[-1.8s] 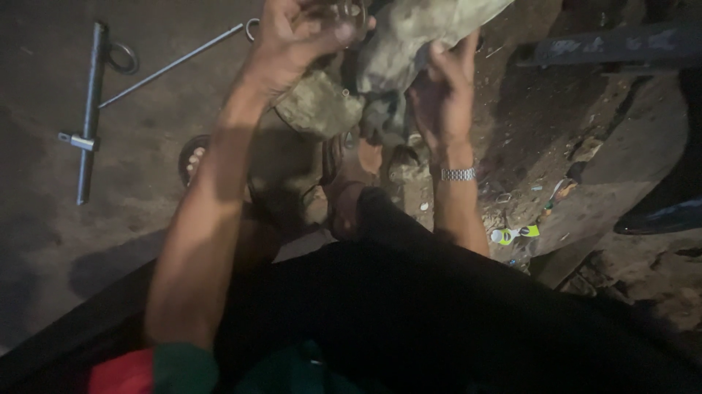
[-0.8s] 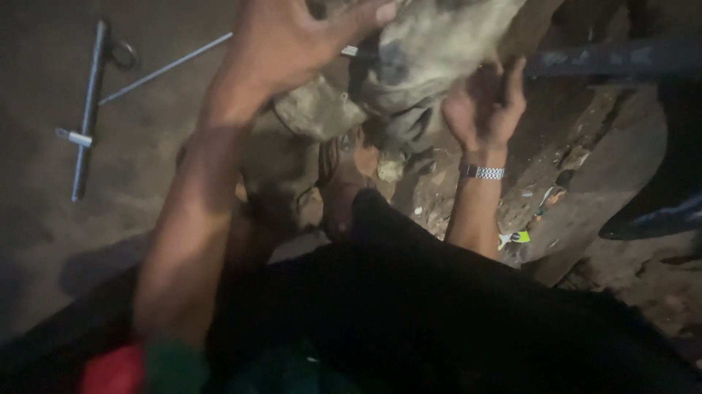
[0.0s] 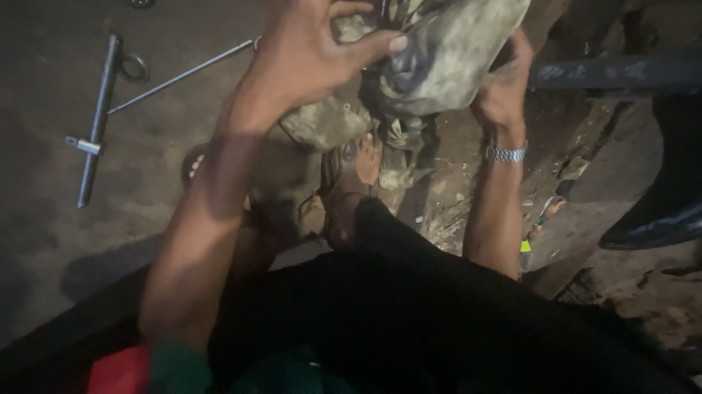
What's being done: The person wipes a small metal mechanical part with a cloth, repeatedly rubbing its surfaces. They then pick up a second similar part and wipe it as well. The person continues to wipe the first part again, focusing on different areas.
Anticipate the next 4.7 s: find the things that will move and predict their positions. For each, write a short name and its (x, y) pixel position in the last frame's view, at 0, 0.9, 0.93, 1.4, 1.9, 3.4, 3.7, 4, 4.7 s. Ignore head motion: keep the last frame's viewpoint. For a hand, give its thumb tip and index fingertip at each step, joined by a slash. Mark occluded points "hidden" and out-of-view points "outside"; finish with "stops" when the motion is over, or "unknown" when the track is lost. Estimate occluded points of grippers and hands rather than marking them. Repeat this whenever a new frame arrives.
dirty grey-green cloth: (433, 60) (432, 74) (432, 74) (425, 72) (434, 90) (411, 77) (402, 78) (398, 82) (417, 85)
shiny metal bearing ring: (389, 13) (439, 22) (440, 23) (456, 26) (441, 34) hidden hidden hidden hidden
left hand: (392, 52)/outside (376, 58)/outside (383, 61)/outside (401, 87)/(405, 71) (426, 72)/(422, 8) (381, 27)/(377, 20) (374, 27)/(369, 18) (371, 34)/(357, 25) (358, 40)/(345, 28)
right hand: (456, 58)/(478, 16) (446, 58)/(450, 32) (452, 55)/(454, 33) (471, 63)/(474, 42) (459, 57)/(455, 35) (419, 90)/(407, 80) (406, 90)/(411, 64) (413, 79)/(405, 68) (493, 58)/(456, 38)

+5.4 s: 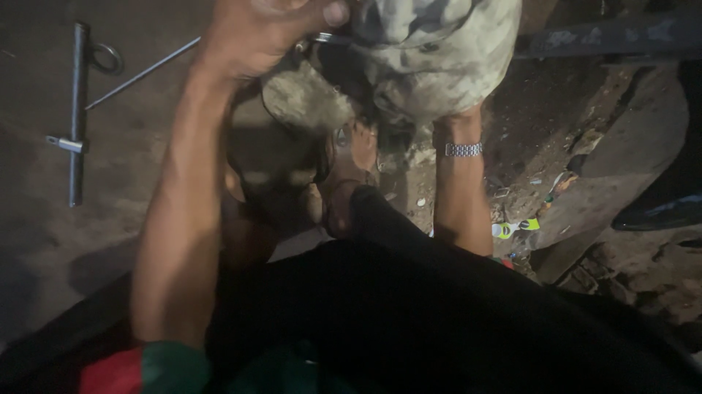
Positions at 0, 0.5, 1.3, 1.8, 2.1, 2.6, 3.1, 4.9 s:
dirty grey-green cloth: (417, 60) (414, 60) (425, 60) (443, 56) (437, 57) (439, 64) (423, 60) (463, 55)
left hand: (346, 18)/(325, 14) (350, 25)/outside (349, 18)/outside outside (371, 21)/outside (390, 48)/outside (383, 46)/outside unknown
right hand: (453, 41)/(437, 20) (435, 56)/(425, 36) (472, 25)/(468, 1) (481, 32)/(477, 7) (473, 27)/(472, 2) (448, 43)/(467, 17) (416, 50)/(434, 17) (512, 22)/(498, 2)

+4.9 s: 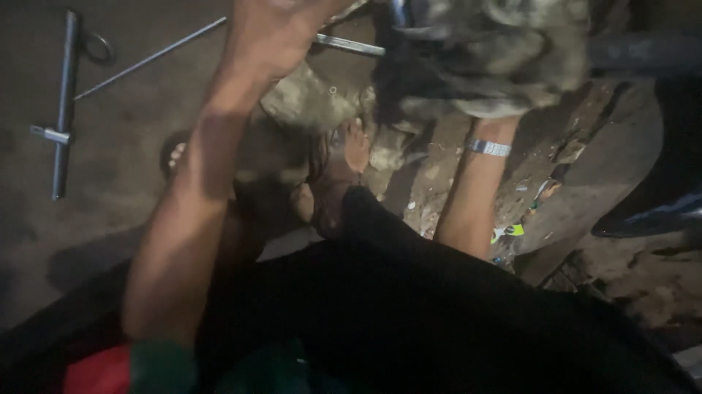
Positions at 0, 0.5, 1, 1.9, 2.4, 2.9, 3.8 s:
dirty grey-green cloth: (455, 63) (440, 46) (437, 55) (445, 48) stops
shiny metal bearing ring: hidden outside (416, 6) (416, 39) (414, 51) (418, 42) (418, 28)
right hand: (503, 33)/(490, 14) (489, 66)/(474, 52) (482, 59)/(476, 40) (462, 48)/(473, 28) (447, 53)/(463, 26) (441, 55)/(460, 34) (441, 62)/(450, 40)

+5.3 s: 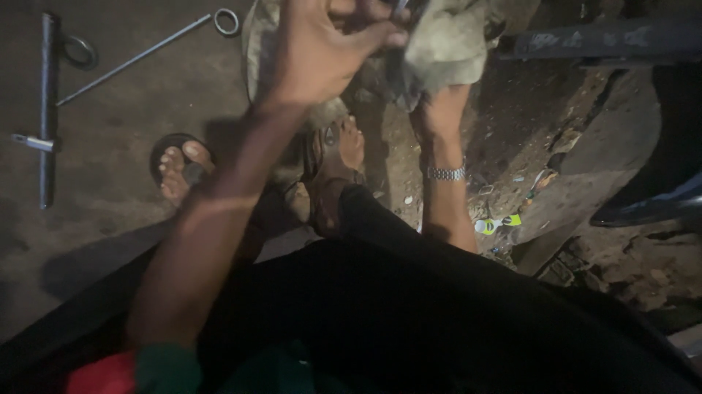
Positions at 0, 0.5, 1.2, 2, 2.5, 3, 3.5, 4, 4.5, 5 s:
dirty grey-green cloth: (433, 49) (439, 44) (446, 38) (440, 36) (430, 53) (427, 34) (415, 38) (424, 44) (427, 31) (434, 26)
shiny metal bearing ring: (401, 9) (413, 21) (413, 11) (416, 16) (418, 18) (422, 1) (413, 10) (408, 18) (398, 17) (414, 20)
left hand: (401, 22)/outside (410, 38)/(391, 8) (403, 23)/(388, 6) (408, 30)/(391, 13) (400, 27)/(383, 10) (399, 24)/outside (391, 19)/(371, 11) outside (382, 15)/outside (388, 21)/outside
right hand: (439, 62)/(443, 31) (435, 47)/(461, 23) (491, 30)/(489, 12) (442, 40)/(445, 25) (441, 51)/(442, 33) (419, 46)/(436, 17) (402, 49)/(408, 37) (433, 53)/(433, 43) (423, 38)/(448, 18) (437, 43)/(451, 9)

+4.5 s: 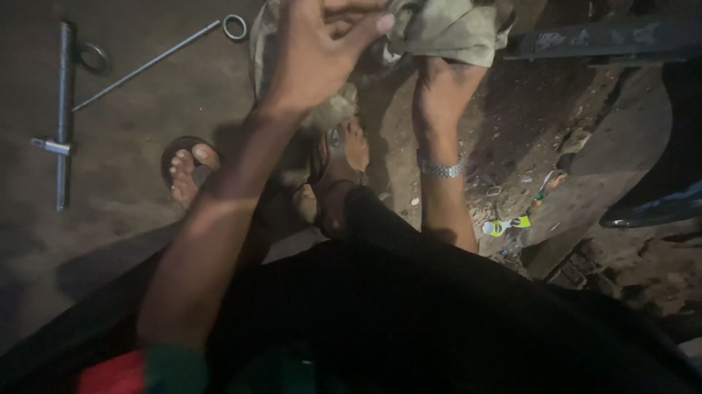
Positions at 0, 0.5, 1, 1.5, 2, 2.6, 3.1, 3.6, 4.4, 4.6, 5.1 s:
dirty grey-green cloth: (433, 33) (440, 28) (412, 27) (415, 25) (405, 18) (404, 17) (414, 20) (414, 13) outside outside outside
shiny metal bearing ring: (404, 20) (420, 22) (435, 24) (449, 26) (438, 30) (450, 26) (473, 28) hidden hidden hidden hidden
left hand: (388, 17)/outside (394, 23)/outside (405, 90)/(386, 48) (419, 48)/(403, 27) (423, 34)/(419, 31) (422, 26)/(421, 27) (432, 44)/(422, 34) (445, 42)/(434, 33) (423, 27)/outside (423, 22)/(411, 10) (416, 41)/(405, 15)
right hand: (429, 39)/(454, 19) (443, 44)/(457, 10) (470, 30)/(476, 4) (459, 59)/(477, 47) (459, 52)/(473, 34) (459, 52)/(479, 34) (490, 39)/(513, 16) (464, 66)/(469, 48) outside outside (415, 110)/(408, 110)

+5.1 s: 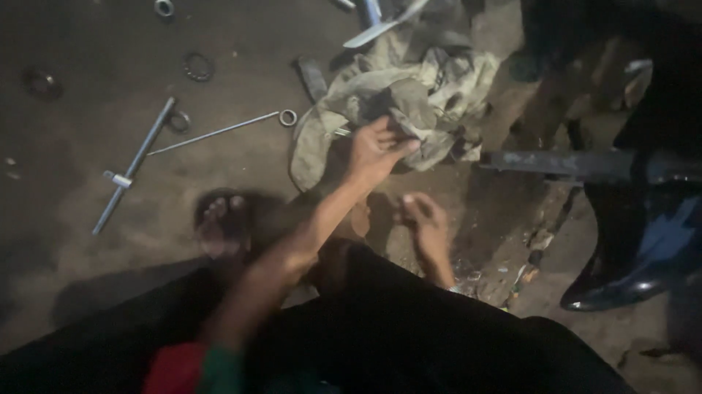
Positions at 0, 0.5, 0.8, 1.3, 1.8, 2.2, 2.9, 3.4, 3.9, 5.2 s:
dirty grey-green cloth: (400, 101) (400, 107) (424, 102) (413, 105) (411, 111) (406, 112) (405, 119) (397, 118) (393, 105) (405, 120)
dark greasy metal bearing ring: (43, 84) (43, 84) (43, 84) (43, 84) (43, 84) (43, 84) (89, 94) (127, 62) (304, 61) (387, 106)
left hand: (413, 145)/(406, 127) (417, 132)/(419, 130) (404, 139)/(400, 125) (42, 97)/outside (58, 99)/(30, 80) (76, 67)/(69, 72) (94, 78)/(78, 80) (159, 50)/(133, 48) (320, 60)/(312, 38) (380, 105)/(378, 75)
right hand: (409, 197)/(403, 196) (446, 163)/(442, 143) (474, 130)/(457, 115) (475, 132)/(442, 114) (462, 134)/(435, 118) (463, 137)/(439, 121) (454, 142)/(424, 123) (409, 136)/(398, 123) (382, 150)/(372, 152) (435, 154)/(429, 128)

